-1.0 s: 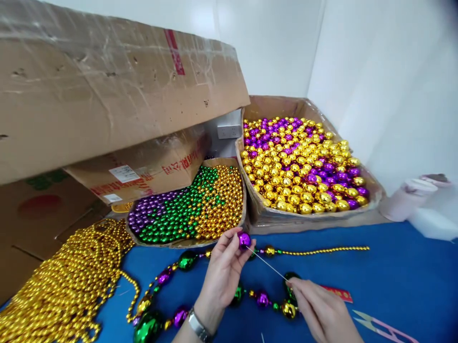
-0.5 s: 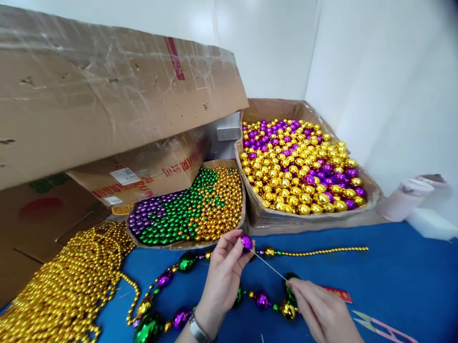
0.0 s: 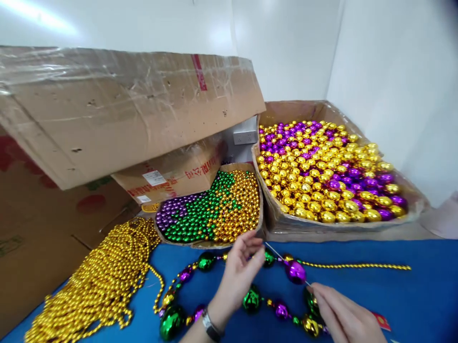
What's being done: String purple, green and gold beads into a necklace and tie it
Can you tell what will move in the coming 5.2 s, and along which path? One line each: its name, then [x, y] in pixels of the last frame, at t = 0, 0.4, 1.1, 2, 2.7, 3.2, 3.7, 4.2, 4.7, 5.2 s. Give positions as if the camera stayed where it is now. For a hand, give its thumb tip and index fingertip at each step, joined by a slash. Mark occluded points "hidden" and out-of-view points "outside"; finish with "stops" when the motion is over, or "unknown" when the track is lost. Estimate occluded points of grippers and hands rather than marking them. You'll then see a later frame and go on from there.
purple, green and gold bead necklace: [243, 297] [243, 297] [243, 297] [275, 286] [249, 293] [273, 280] [344, 267] [332, 278] [329, 285] [322, 309]
large purple bead: [296, 273] [299, 278] [298, 280] [342, 280] hidden hidden [332, 279] [325, 285] [299, 284] [300, 302]
long beading needle: [285, 262] [284, 261] [286, 264] hidden hidden [452, 272] outside stops
left hand: [261, 250]/[256, 232] [213, 218]/[210, 219] [257, 241]/[260, 240] [337, 261]/[341, 263] [355, 299]/[366, 310] [335, 274]/[339, 288] [330, 242]/[333, 250] [320, 239]/[324, 246] [298, 234]/[302, 243] [319, 264]/[315, 276]
right hand: [319, 307]/[310, 290] [318, 308]/[309, 289] [321, 303]/[307, 295] [351, 291]/[345, 291] [361, 307]/[353, 292] outside [404, 258]/[404, 252] [413, 261]/[413, 255] [392, 247]/[378, 237] [327, 252]/[327, 260]

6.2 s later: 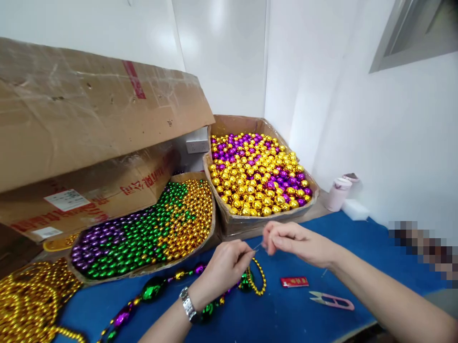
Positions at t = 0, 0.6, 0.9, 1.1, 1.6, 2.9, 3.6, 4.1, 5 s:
purple, green and gold bead necklace: [200, 295] [209, 304] [209, 305] [213, 295] [202, 294] [200, 297] [201, 299] stops
large purple bead: hidden hidden hidden hidden [242, 280] hidden [233, 292] [236, 282] [239, 266]
left hand: [254, 250]/[251, 266] [263, 225]/[259, 242] [269, 258]/[265, 273] [284, 280]/[281, 293] [259, 251]/[258, 265] [241, 262]/[237, 234] [245, 253]/[236, 223] [245, 264]/[243, 229] [212, 252]/[213, 263]
right hand: [271, 240]/[269, 258] [290, 135]/[304, 154] [245, 168]/[251, 187] [181, 239]/[190, 252] [257, 243]/[251, 237] [252, 258]/[254, 273] [258, 280]/[258, 287] [245, 277]/[239, 292] [266, 261]/[261, 272]

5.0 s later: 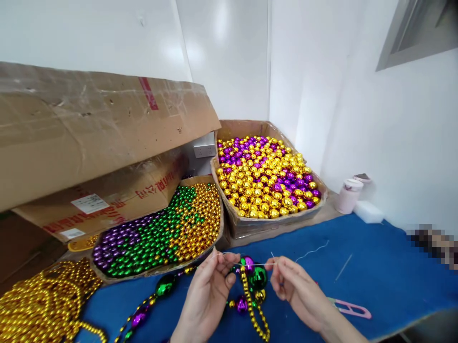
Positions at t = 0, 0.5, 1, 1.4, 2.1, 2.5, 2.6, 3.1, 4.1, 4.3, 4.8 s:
purple, green and gold bead necklace: [215, 297] [215, 298] [208, 298] [208, 303] [211, 305] [210, 307] [207, 308] [208, 309] [220, 300] stops
large purple bead: [248, 266] [246, 277] [256, 271] [254, 260] [256, 268] [253, 268] [253, 269] [256, 277] [267, 265] [272, 266] [265, 260]
small green bead: hidden hidden [247, 271] hidden hidden hidden hidden [253, 292] [274, 268] hidden hidden
left hand: [221, 251]/[223, 262] [226, 251]/[225, 268] [230, 249]/[234, 262] [234, 270]/[238, 256] [222, 260]/[225, 266] [221, 247]/[220, 254] [225, 245]/[224, 252] [237, 260]/[236, 271] [264, 244]/[264, 253] [264, 233]/[262, 242] [263, 255]/[264, 258]
right hand: [274, 262]/[269, 273] [280, 236]/[286, 250] [262, 261]/[261, 267] [259, 268]/[263, 271] [261, 268]/[268, 278] [258, 279]/[265, 291] [260, 279]/[266, 291] [269, 300]/[277, 308] [287, 277]/[294, 293] [284, 286]/[289, 303] [281, 274]/[273, 253]

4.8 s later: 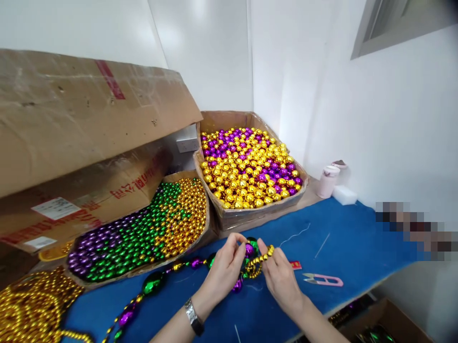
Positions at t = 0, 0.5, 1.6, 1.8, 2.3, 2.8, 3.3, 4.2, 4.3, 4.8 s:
purple, green and gold bead necklace: [204, 291] [206, 296] [194, 305] [193, 306] [194, 304] [192, 306] [195, 304] [192, 310] [190, 310] [187, 308]
large purple bead: [248, 250] hidden [228, 270] [227, 272] [225, 270] [225, 266] [223, 269] [225, 272] [224, 271] [223, 266]
left hand: [245, 245]/[248, 248] [244, 257]/[242, 267] [211, 257]/[214, 255] [213, 255]/[215, 249] [213, 257]/[216, 252] [220, 277]/[221, 285] [213, 268]/[215, 280] [199, 278]/[200, 293] [198, 275]/[206, 282] [217, 271]/[222, 267]
right hand: [265, 261]/[257, 242] [254, 271]/[243, 254] [237, 257]/[236, 267] [230, 264]/[229, 272] [226, 261]/[226, 269] [231, 267]/[230, 277] [238, 268]/[236, 273] [260, 246]/[264, 256] [261, 242]/[260, 251] [214, 244]/[214, 250]

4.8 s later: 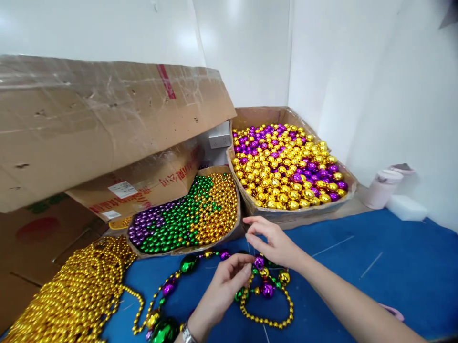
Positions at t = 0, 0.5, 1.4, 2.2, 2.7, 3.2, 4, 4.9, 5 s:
purple, green and gold bead necklace: [225, 293] [226, 295] [225, 296] [229, 296] [231, 294] [234, 294] [218, 301] [240, 280] [242, 281]
large purple bead: [259, 262] hidden hidden [266, 265] [268, 269] [264, 265] [269, 291] [247, 242] [245, 244]
left hand: [253, 266]/[257, 262] [240, 258]/[244, 263] [243, 263]/[245, 270] [235, 263]/[235, 271] [240, 268]/[242, 280] [244, 253]/[248, 259] [269, 279]/[268, 276] [240, 231]/[234, 222] [236, 234]/[231, 224]
right hand: [251, 238]/[250, 244] [253, 259]/[247, 257] [250, 264]/[247, 266] [295, 245]/[295, 255] [278, 272]/[279, 269] [259, 271]/[254, 265] [258, 221]/[258, 232] [308, 270]/[298, 256] [316, 269]/[306, 260]

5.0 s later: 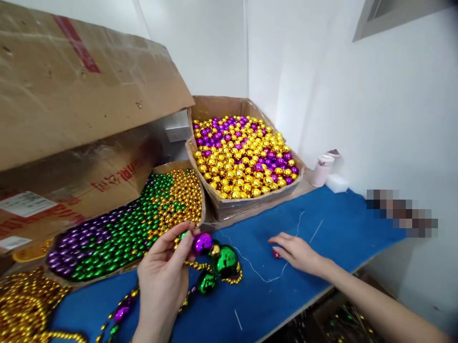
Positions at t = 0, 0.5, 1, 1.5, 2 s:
purple, green and gold bead necklace: [200, 284] [194, 298] [174, 319] [171, 318] [174, 307]
large purple bead: [203, 244] [229, 279] [225, 299] [224, 307] [210, 288]
small green bead: [184, 237] [218, 265] [215, 281] [218, 285] [202, 270]
pink thread snips: [313, 267] [312, 262] [226, 279] [213, 279] [261, 281]
left hand: [192, 235]/[186, 225] [224, 266]/[223, 257] [221, 286]/[220, 260] [223, 288]/[223, 261] [207, 271]/[205, 248]
right hand: [275, 248]/[267, 242] [320, 265]/[309, 261] [240, 278]/[233, 279] [227, 280]/[226, 288] [268, 288]/[260, 276]

